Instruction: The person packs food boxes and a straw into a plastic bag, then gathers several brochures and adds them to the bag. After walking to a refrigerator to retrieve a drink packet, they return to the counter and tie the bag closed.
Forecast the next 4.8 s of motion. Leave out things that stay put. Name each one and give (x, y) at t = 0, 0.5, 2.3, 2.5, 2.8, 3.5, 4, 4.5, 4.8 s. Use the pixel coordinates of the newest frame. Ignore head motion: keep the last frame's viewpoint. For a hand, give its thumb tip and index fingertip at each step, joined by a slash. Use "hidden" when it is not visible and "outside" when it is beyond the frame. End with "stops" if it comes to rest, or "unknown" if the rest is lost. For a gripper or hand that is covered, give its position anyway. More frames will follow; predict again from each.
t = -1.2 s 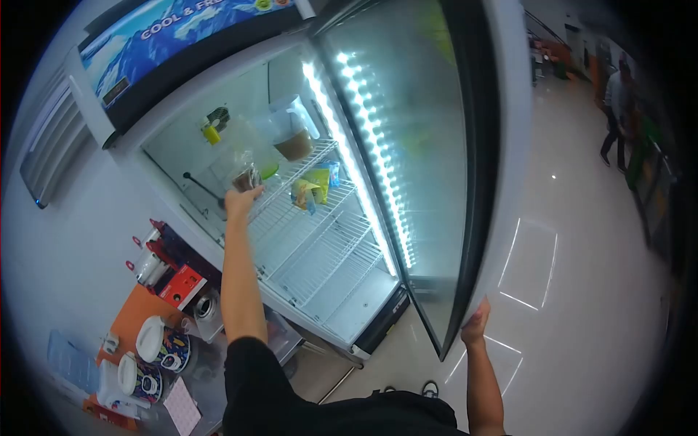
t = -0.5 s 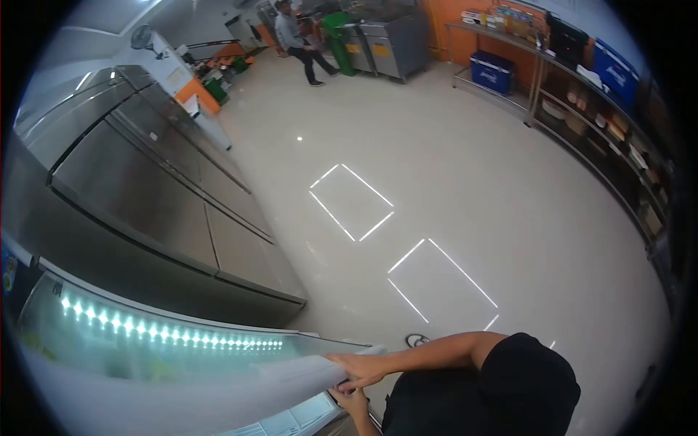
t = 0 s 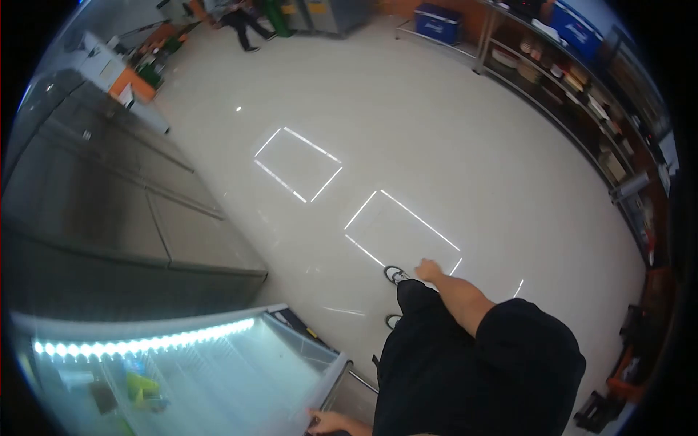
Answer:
glass refrigerator door: (185, 381) (185, 381) hidden (121, 404) (136, 268) (172, 226) (154, 218) (166, 204) (160, 257)
yellow Nestea packet: (144, 412) (144, 412) (144, 412) (144, 412) (144, 412) (145, 405) (146, 409) (155, 425) outside
left hand: (309, 409)/(308, 418) (278, 423)/(276, 426) unknown
right hand: (412, 271)/(418, 269) (434, 218)/(440, 220) unknown

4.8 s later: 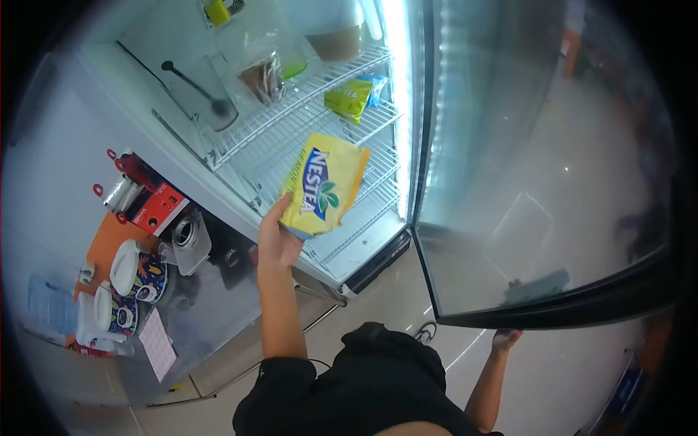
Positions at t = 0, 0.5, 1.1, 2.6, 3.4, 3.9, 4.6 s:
glass refrigerator door: (534, 174) (486, 213) (486, 213) hidden hidden hidden hidden
yellow Nestea packet: (324, 185) (299, 265) (328, 243) hidden hidden hidden hidden
left hand: (286, 194)/(300, 183) (282, 268)/(294, 255) (311, 249)/(323, 237) outside outside unknown
right hand: (518, 327)/(516, 291) (330, 325)/(366, 300) (338, 291)/(360, 259) (355, 395)/(381, 395) outside outside unknown

